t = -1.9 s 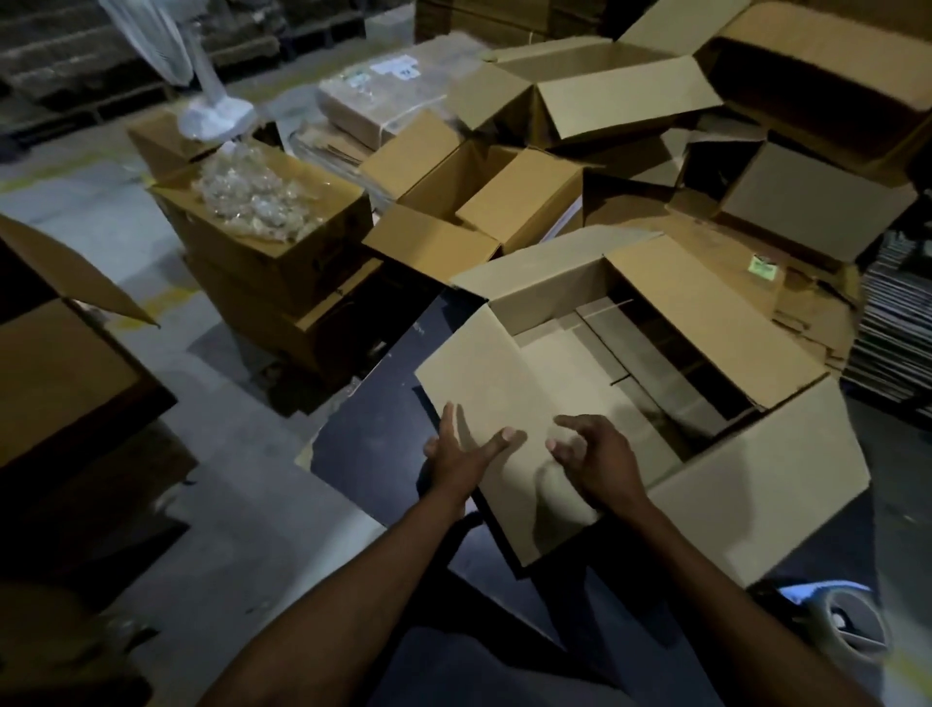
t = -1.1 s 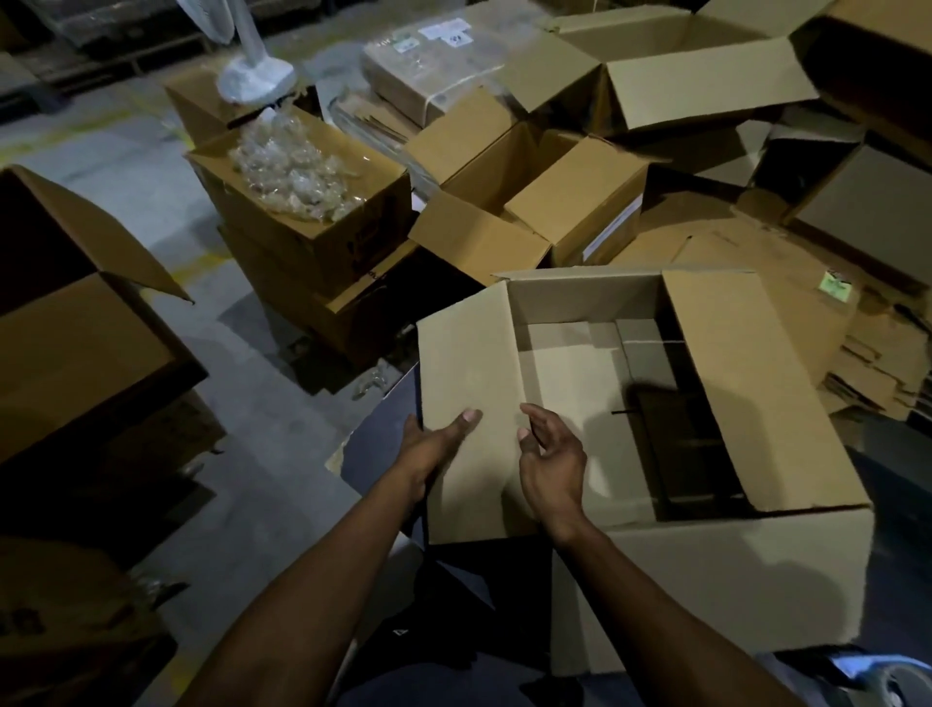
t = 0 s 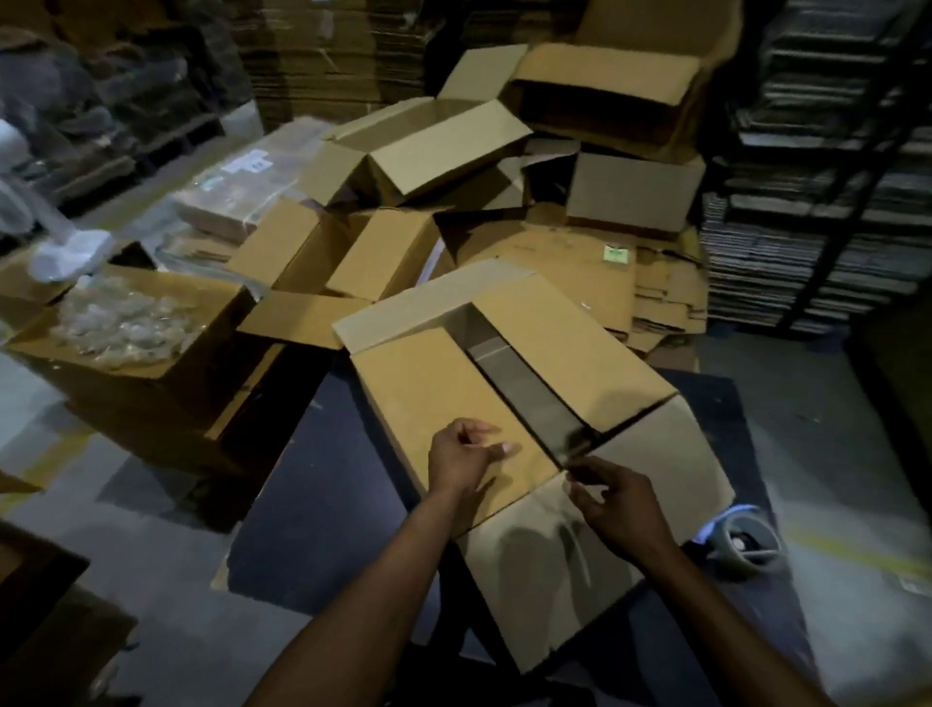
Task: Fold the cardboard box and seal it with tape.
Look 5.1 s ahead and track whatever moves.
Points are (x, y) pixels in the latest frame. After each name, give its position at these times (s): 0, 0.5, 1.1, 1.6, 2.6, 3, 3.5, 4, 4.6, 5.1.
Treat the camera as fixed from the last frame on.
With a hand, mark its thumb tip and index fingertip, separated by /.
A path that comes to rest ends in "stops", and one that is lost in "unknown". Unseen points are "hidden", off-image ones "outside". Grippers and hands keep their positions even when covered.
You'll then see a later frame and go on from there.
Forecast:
brown cardboard box with barcode label: (521, 408) (501, 415) (483, 402) (504, 412) (523, 424) (512, 414) (470, 398) (467, 398) (469, 396) (495, 411)
blue tape dispenser with clear tape roll: (743, 539) (743, 539) (743, 539) (743, 539) (743, 539) (743, 539) (743, 539) (733, 535) (619, 428) (402, 364)
left hand: (515, 449)/(496, 440) (498, 488)/(504, 483) (504, 537)/(505, 543) (340, 362)/(312, 375) (461, 475)/(436, 426) (424, 443)/(417, 408) (461, 414)/(405, 374) (465, 413)/(409, 382) (456, 419)/(417, 380) (404, 432)/(368, 400)
right hand: (569, 490)/(566, 474) (645, 534)/(628, 553) (545, 406)/(562, 395) (478, 456)/(496, 441) (510, 460)/(522, 442) (506, 454)/(539, 427) (492, 439)/(487, 432) (714, 508)/(706, 491) (619, 421)/(616, 396) (417, 382)/(404, 344)

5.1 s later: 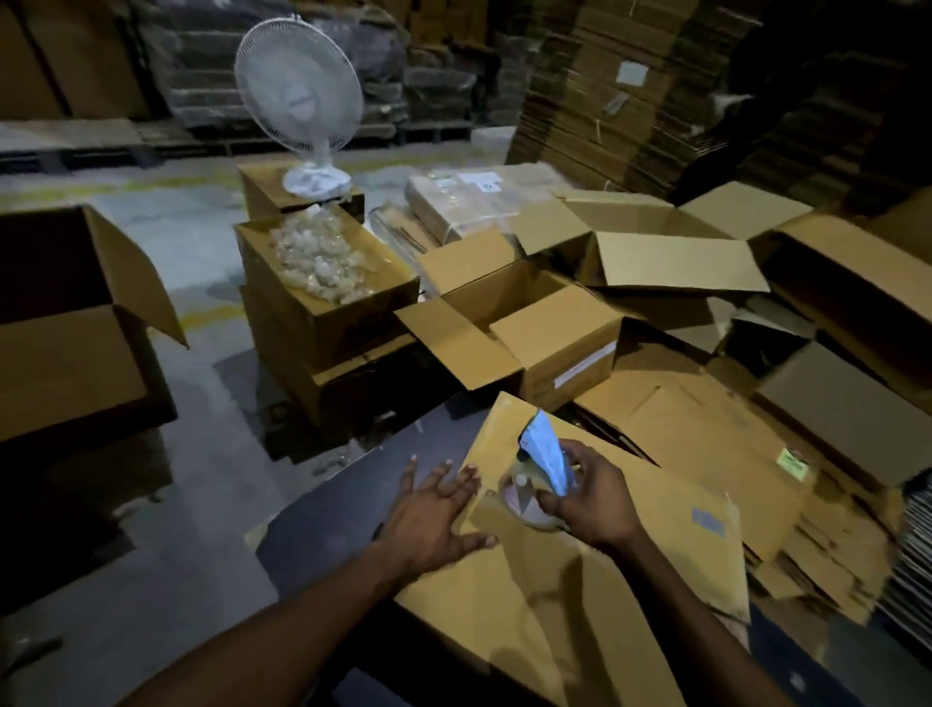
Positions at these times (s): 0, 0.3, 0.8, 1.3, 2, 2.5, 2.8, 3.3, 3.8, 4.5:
brown cardboard box with barcode label: (582, 561) (588, 564) (587, 568) (587, 568) (587, 568) (587, 568) (586, 570) (584, 571) (577, 572) (545, 588)
blue tape dispenser with clear tape roll: (536, 474) (524, 477) (522, 483) (506, 478) (510, 485) (490, 481) (482, 478) (515, 478) (609, 546) (592, 578)
left hand: (495, 538)/(476, 472) (483, 517)/(475, 485) (475, 440)/(493, 472) (467, 453)/(469, 463) (437, 465)/(433, 472) (429, 496)/(432, 503) (474, 504)/(457, 463) (491, 539)/(483, 460) (488, 539)/(483, 458) (528, 590)/(535, 506)
right hand: (541, 503)/(548, 452) (521, 517)/(535, 462) (522, 528)/(529, 466) (511, 520)/(515, 442) (519, 509)/(511, 461) (497, 503)/(511, 475) (494, 500)/(490, 459) (537, 509)/(540, 487) (620, 560)/(609, 536) (604, 590)/(572, 549)

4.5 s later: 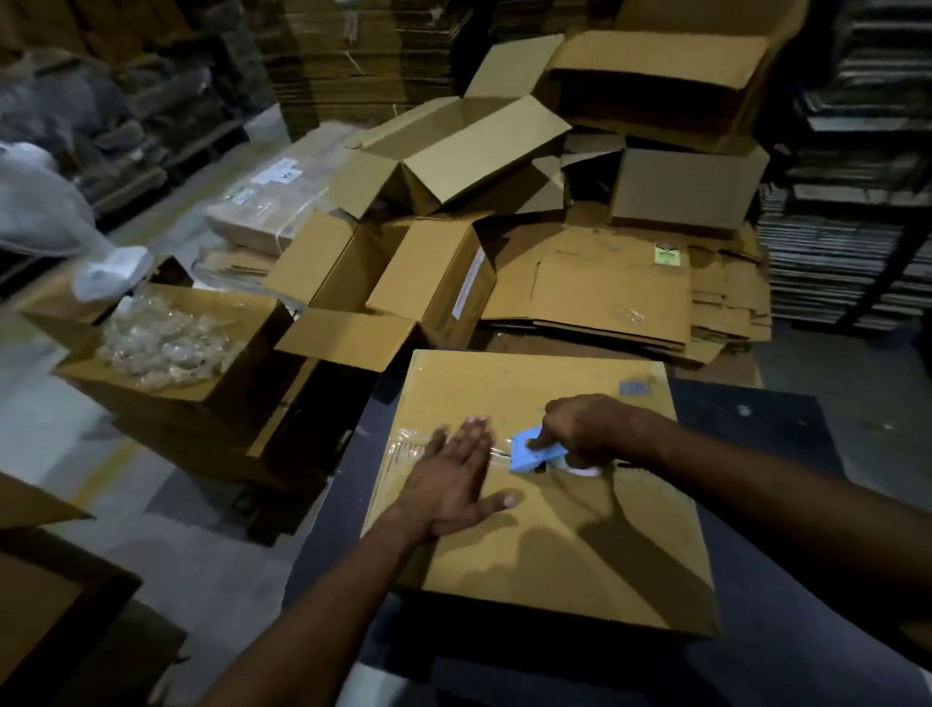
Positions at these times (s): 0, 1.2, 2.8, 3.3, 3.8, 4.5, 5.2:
brown cardboard box with barcode label: (539, 481) (453, 469) (465, 460) (483, 464) (495, 470) (518, 472) (513, 464)
blue tape dispenser with clear tape roll: (550, 453) (536, 460) (630, 500) (667, 522) (701, 543) (733, 544) (733, 544)
left hand: (513, 497)/(485, 429) (501, 511)/(493, 440) (625, 528)/(576, 453) (620, 528)/(577, 453) (629, 530)/(587, 459) (622, 564)/(594, 470) (635, 557)/(605, 473)
right hand: (567, 454)/(530, 441) (544, 465)/(523, 439) (690, 519)/(660, 493) unknown

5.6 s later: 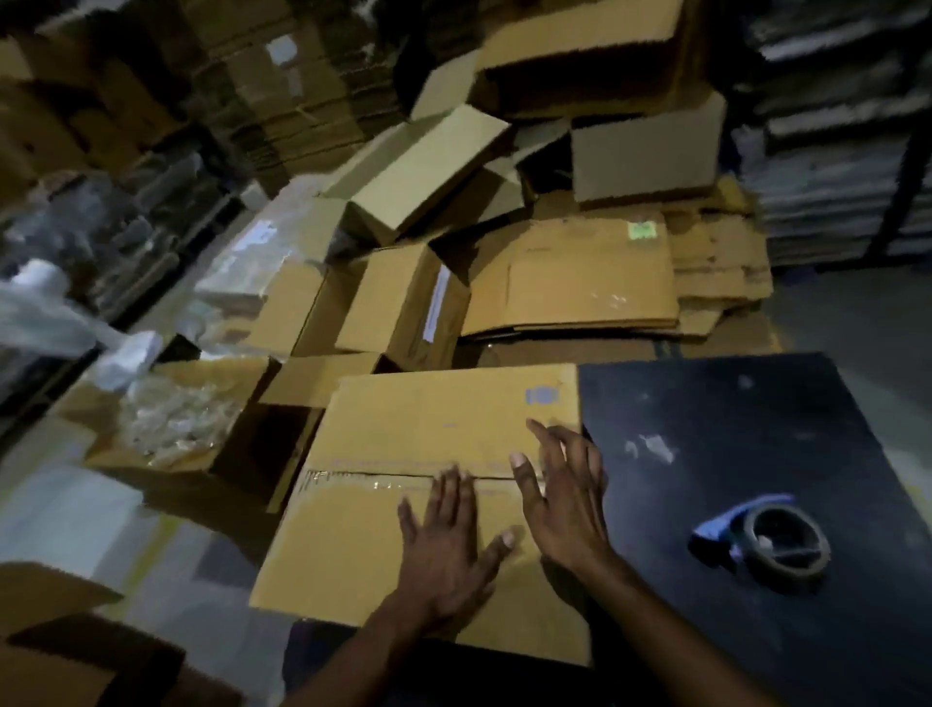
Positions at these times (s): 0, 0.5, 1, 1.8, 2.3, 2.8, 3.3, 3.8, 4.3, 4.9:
brown cardboard box with barcode label: (437, 496) (428, 477) (425, 463) (447, 491) (479, 451) (527, 386) (533, 413) stops
blue tape dispenser with clear tape roll: (769, 539) (769, 539) (769, 539) (769, 539) (769, 539) (743, 534) (751, 562) (666, 556) (543, 537) (512, 518)
left hand: (508, 529)/(466, 469) (230, 488)/(247, 471) (242, 480)/(274, 467) (559, 521)/(531, 462) (585, 600)/(587, 523) (541, 519)/(534, 451) (575, 549)/(583, 518) (553, 539)/(621, 584) (469, 540)/(472, 551) (396, 540)/(398, 559)
right hand: (520, 455)/(527, 422) (311, 494)/(312, 480) (304, 493)/(310, 485) (529, 417)/(544, 365) (602, 471)/(659, 413) (730, 511)/(730, 479) (764, 554)/(749, 527) (661, 590)/(636, 523) (541, 572)/(469, 509) (501, 536)/(445, 521)

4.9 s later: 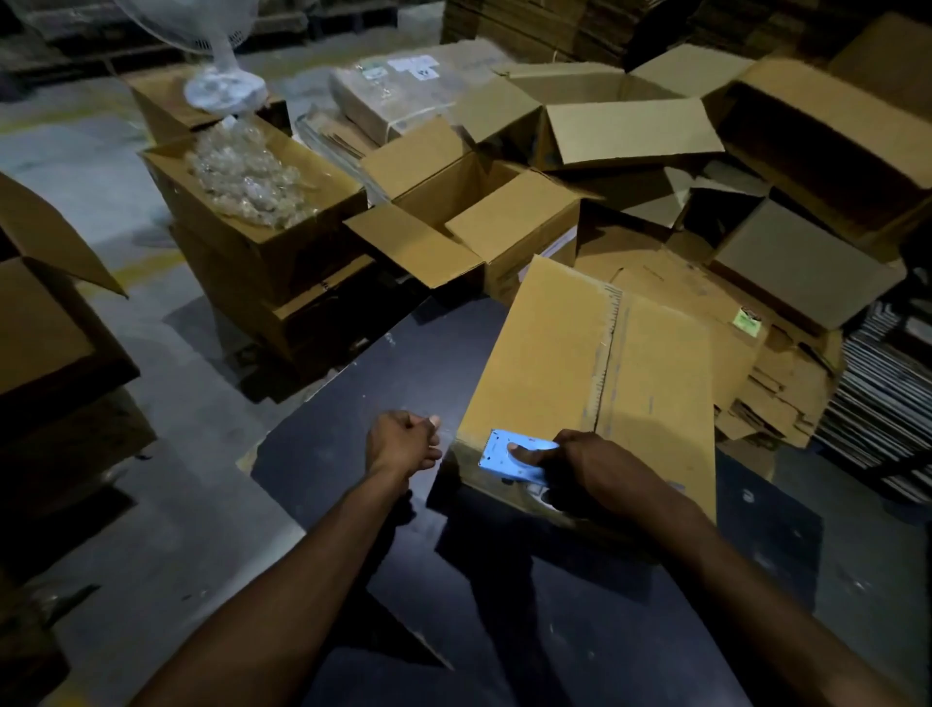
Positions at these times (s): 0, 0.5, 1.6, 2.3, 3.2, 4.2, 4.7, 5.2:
brown cardboard box with barcode label: (597, 401) (597, 401) (594, 389) (597, 397) (564, 395) (562, 393) (561, 391) (567, 401)
blue tape dispenser with clear tape roll: (532, 469) (514, 456) (513, 463) (651, 521) (607, 519) (707, 576) (770, 615) (742, 621)
left hand: (433, 420)/(430, 435) (441, 421)/(435, 443) (467, 458)/(482, 433) (465, 462)/(486, 441) (527, 485)/(550, 469) (597, 538)/(620, 519) (590, 546)/(625, 521) (572, 550)/(611, 521)
right hand: (545, 479)/(508, 436) (514, 463)/(491, 432) (500, 453)/(526, 447) (635, 510)/(658, 507) (624, 525)/(602, 480) (766, 623)/(686, 550) (782, 623)/(771, 593) (798, 656)/(726, 589)

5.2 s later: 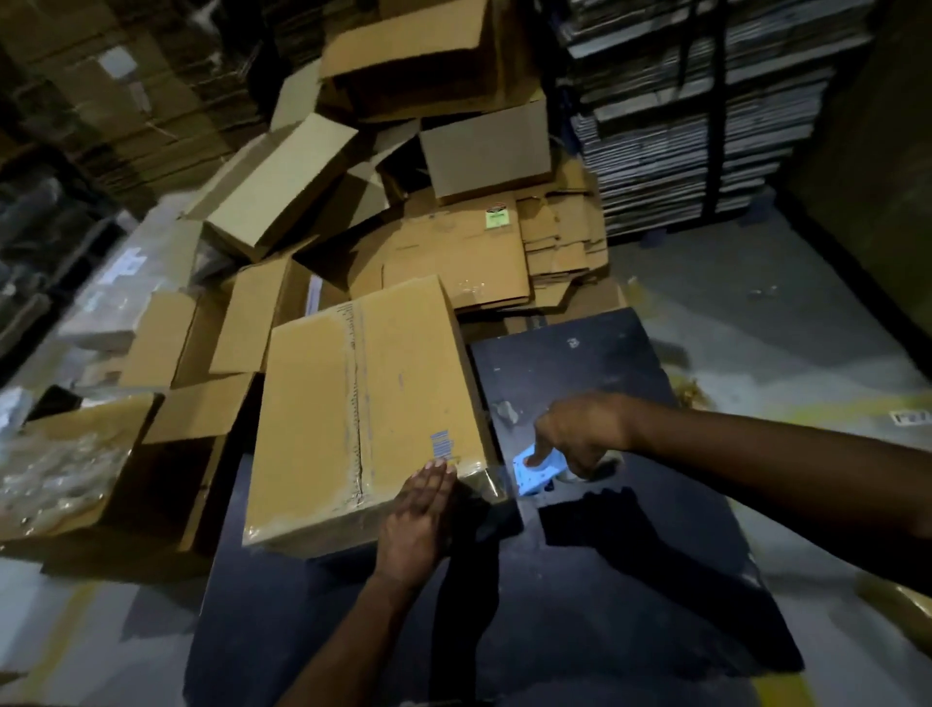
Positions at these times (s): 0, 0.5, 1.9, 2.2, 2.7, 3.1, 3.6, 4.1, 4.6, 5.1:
brown cardboard box with barcode label: (367, 420) (375, 418) (393, 409) (388, 409) (395, 409) (416, 397) (441, 370) stops
blue tape dispenser with clear tape roll: (556, 466) (574, 443) (632, 476) stops
left hand: (439, 529)/(448, 479) (434, 516)/(451, 469) (490, 449)/(468, 426) (488, 449)/(469, 426) (498, 433)/(470, 417) (514, 367)/(509, 350) (524, 348)/(523, 329) stops
right hand: (588, 459)/(530, 455) (598, 446)/(548, 430) (507, 443)/(508, 471) (494, 461)/(503, 479) (514, 453)/(535, 472) (580, 424)/(600, 389) (563, 385)/(577, 352) (549, 399)/(559, 366) (559, 342)/(566, 340) (574, 367)/(590, 353)

